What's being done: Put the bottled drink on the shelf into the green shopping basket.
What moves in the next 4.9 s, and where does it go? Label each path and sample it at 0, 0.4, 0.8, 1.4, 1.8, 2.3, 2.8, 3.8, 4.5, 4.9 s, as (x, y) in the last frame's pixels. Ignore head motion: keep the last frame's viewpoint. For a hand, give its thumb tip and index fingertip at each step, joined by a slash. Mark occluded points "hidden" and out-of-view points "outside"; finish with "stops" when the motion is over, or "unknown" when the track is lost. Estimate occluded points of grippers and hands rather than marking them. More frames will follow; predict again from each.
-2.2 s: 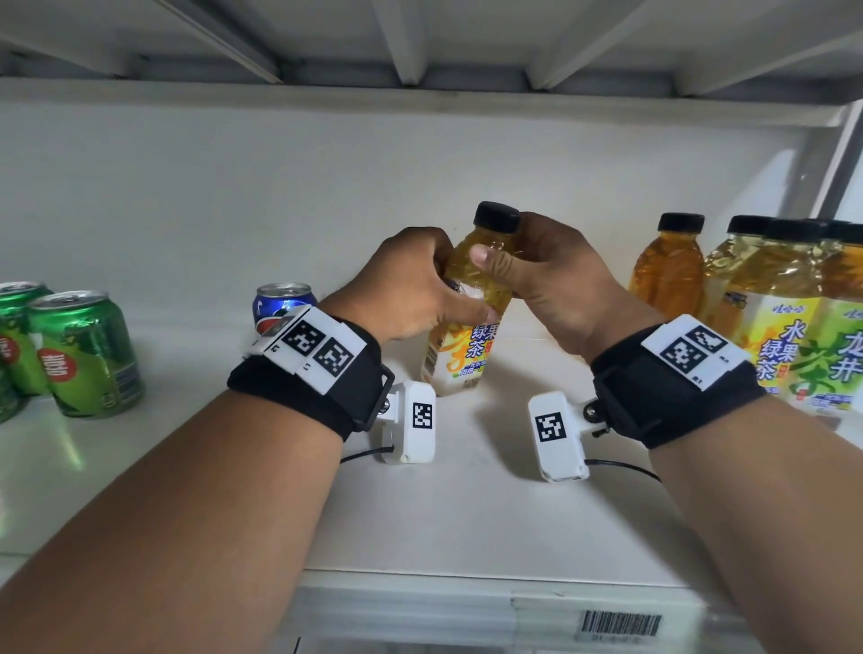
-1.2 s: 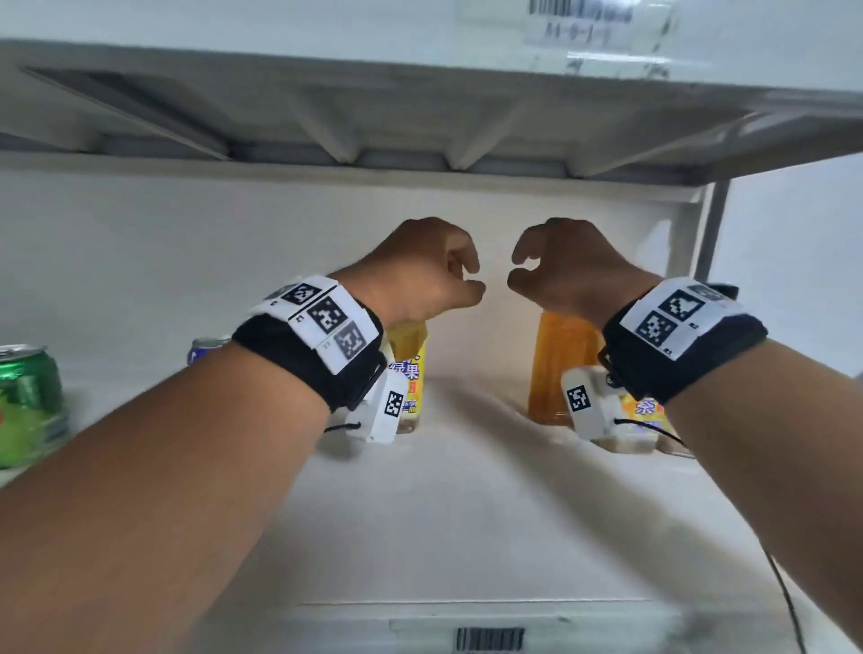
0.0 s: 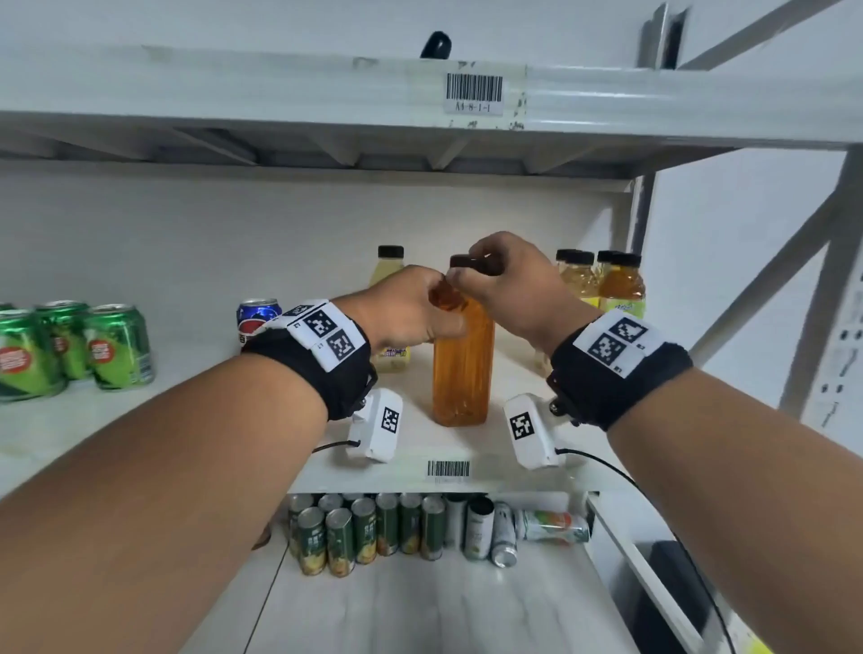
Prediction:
unlabeled amber drink bottle: (464, 344) (465, 337) (458, 336) (462, 340) (452, 344) (450, 331) (433, 303) hidden (400, 307) (400, 307)
yellow-label fruit green tea bottle: (580, 290) (580, 290) (580, 290) (580, 290) (580, 290) (580, 290) (579, 298) (579, 313) (465, 357) (429, 348)
left hand: (466, 330)/(456, 321) (465, 399)/(458, 369) (461, 406)/(448, 375) (466, 412)/(453, 372) (469, 403)/(456, 377) (431, 296)/(423, 282) (405, 252)/(398, 228) (549, 266)/(542, 256) (484, 361)/(473, 341) (442, 380)/(434, 337)
right hand: (452, 268)/(467, 257) (466, 346)/(472, 355) (439, 366)/(463, 360) (489, 359)/(461, 357) (448, 336)/(460, 339) (431, 245)/(447, 242) (417, 242)/(420, 240) (558, 268)/(569, 263) (456, 255)/(479, 261) (437, 341)/(448, 345)

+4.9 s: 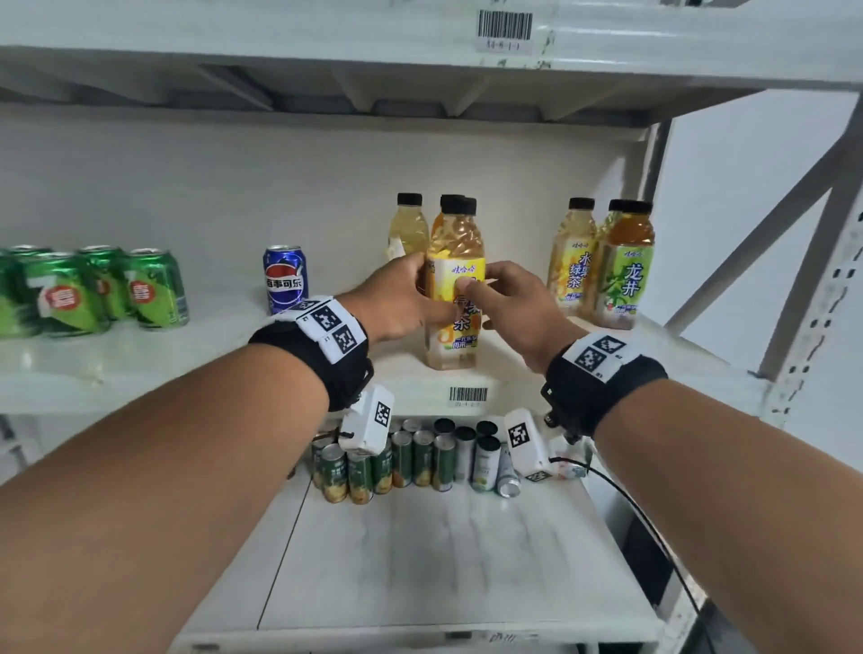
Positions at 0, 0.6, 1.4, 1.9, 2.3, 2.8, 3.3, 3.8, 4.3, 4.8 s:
yellow-label fruit green tea bottle: (454, 285) (456, 282) (460, 284) (453, 281) (450, 281) (453, 280) (436, 285) (416, 266) (411, 261) (486, 256)
left hand: (464, 316)/(455, 278) (468, 351)/(454, 314) (464, 345)/(441, 311) (472, 358)/(453, 316) (459, 346)/(450, 318) (451, 344)/(446, 317) (436, 310)/(428, 288) (412, 274)/(406, 263) (416, 244)/(398, 223) (492, 220)/(467, 215)
right hand: (460, 281)/(468, 286) (443, 319)/(465, 318) (461, 313)/(460, 312) (453, 328)/(451, 314) (468, 318)/(453, 320) (456, 309)/(456, 318) (435, 238)/(454, 228) (404, 205)/(427, 194) (410, 206)/(423, 197) (469, 188)/(481, 199)

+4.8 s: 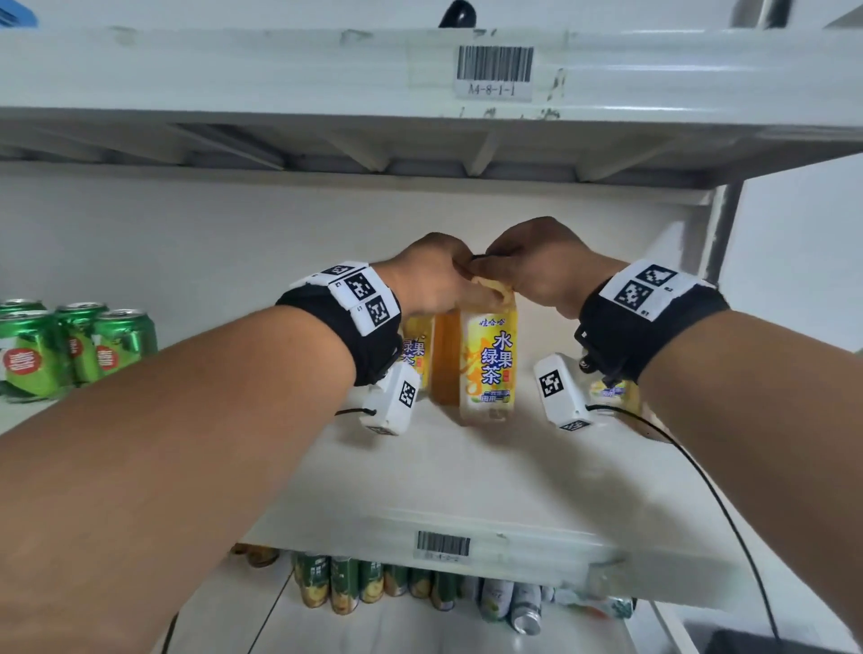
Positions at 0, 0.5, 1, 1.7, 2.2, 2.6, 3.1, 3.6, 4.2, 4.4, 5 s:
yellow-label fruit green tea bottle: (488, 344) (549, 339) stops
yellow-label fruit green tea bottle: (614, 391) (614, 391) (643, 347) (450, 410) (419, 404) (422, 403) (436, 406) (415, 413) (431, 411) (432, 403) (446, 403)
left hand: (499, 300)/(471, 291) (569, 295)/(547, 294) (565, 279)/(539, 258) (491, 394)/(481, 357) (442, 481)/(443, 438) (440, 468)/(435, 441) (451, 478)/(443, 439) (444, 467)/(438, 438) (446, 475)/(450, 434) (451, 476)/(445, 425) (451, 489)/(443, 424)
right hand: (472, 261)/(488, 273) (609, 278)/(606, 264) (600, 285)/(605, 279) (466, 273)/(499, 260) (442, 402)/(470, 438) (464, 402)/(452, 437) (449, 418)/(444, 435) (455, 397)/(452, 439) (457, 428)/(449, 425) (450, 416)/(446, 420) (453, 419)/(455, 432)

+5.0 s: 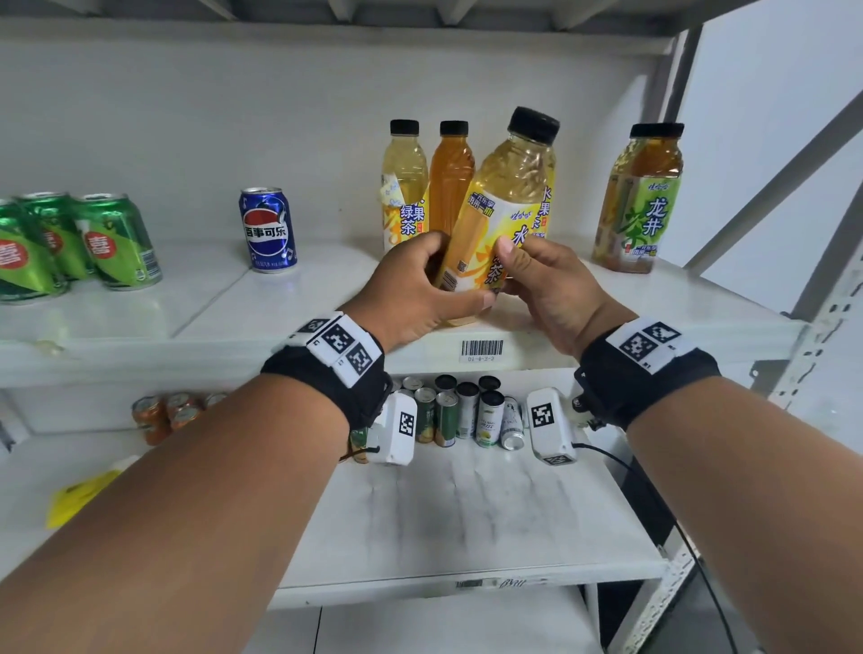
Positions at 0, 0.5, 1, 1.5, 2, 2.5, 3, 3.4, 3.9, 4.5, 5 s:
yellow-label fruit green tea bottle: (496, 216) (482, 220) (539, 207) (611, 167) (588, 185) (579, 194) stops
green-label Longjing tea bottle: (645, 200) (645, 200) (645, 200) (645, 200) (645, 200) (659, 191) (669, 195) (518, 219) (462, 223) (478, 218) (491, 218)
left hand: (491, 300)/(470, 260) (484, 282)/(471, 252) (541, 205)/(523, 183) (570, 151)/(563, 144) (544, 140)/(545, 128) (588, 125)/(585, 109) (614, 166)/(609, 152) (534, 226)/(513, 204) (473, 235)/(466, 214) (474, 300)/(457, 273) (485, 299)/(475, 261)
right hand: (493, 239)/(482, 264) (482, 225)/(486, 234) (516, 110)/(518, 118) (582, 96)/(588, 106) (561, 128)/(571, 135) (627, 107)/(643, 109) (660, 137)/(657, 135) (525, 92)/(533, 100) (464, 183)/(478, 176) (493, 225)/(495, 258) (479, 253)/(476, 253)

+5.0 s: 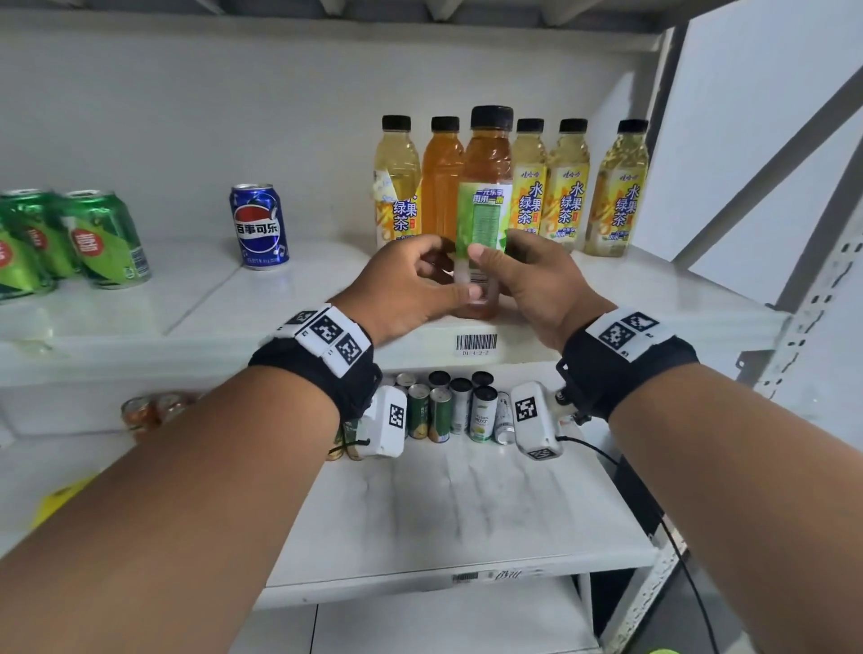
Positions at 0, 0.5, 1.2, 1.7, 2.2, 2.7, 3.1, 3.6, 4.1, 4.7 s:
green-label Longjing tea bottle: (484, 213) (471, 210) (453, 213) (466, 210) (462, 215) (465, 218) (506, 193) (538, 180) (534, 187) (534, 187)
yellow-label fruit green tea bottle: (618, 189) (618, 189) (618, 189) (618, 189) (618, 189) (618, 189) (618, 189) (618, 189) (618, 189) (646, 167)
left hand: (478, 293)/(469, 256) (491, 298)/(462, 257) (472, 290)/(451, 255) (478, 306)/(451, 260) (465, 291)/(449, 248) (489, 283)/(476, 254) (515, 223)/(512, 204) (541, 191)/(519, 190) (575, 120)/(556, 92) (610, 119)/(602, 103)
right hand: (473, 248)/(469, 248) (485, 224)/(470, 254) (465, 254)/(474, 251) (443, 249)/(459, 257) (474, 248)/(464, 247) (467, 198)/(494, 184) (491, 112)/(512, 95) (528, 116)/(536, 114) (569, 95)/(571, 104) (620, 127)/(629, 133)

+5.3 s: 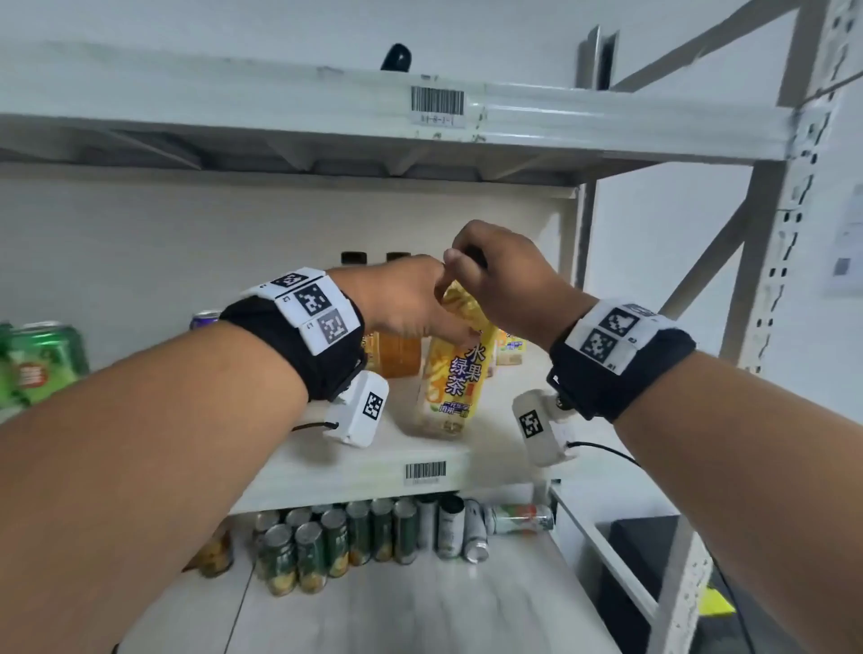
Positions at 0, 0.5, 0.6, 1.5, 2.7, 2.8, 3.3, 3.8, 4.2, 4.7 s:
yellow-label fruit green tea bottle: (457, 351) (323, 368) (323, 365) (331, 360) (381, 351) (403, 334) (532, 287) (525, 312) (527, 312) (513, 354)
left hand: (481, 343)/(465, 324) (357, 349)/(350, 337) (353, 372)/(351, 357) (355, 431)/(347, 394) (405, 405)/(388, 359) (419, 386)/(402, 345) (509, 308)/(479, 287) (493, 331)/(481, 323) (490, 311)/(461, 302) (378, 252)/(371, 233)
right hand: (450, 254)/(455, 263) (354, 328)/(357, 342) (355, 343)/(354, 356) (332, 385)/(355, 379) (375, 339)/(393, 326) (395, 320)/(412, 309) (522, 259)/(531, 270) (518, 296)/(528, 295) (513, 267)/(528, 246) (395, 253)/(397, 237)

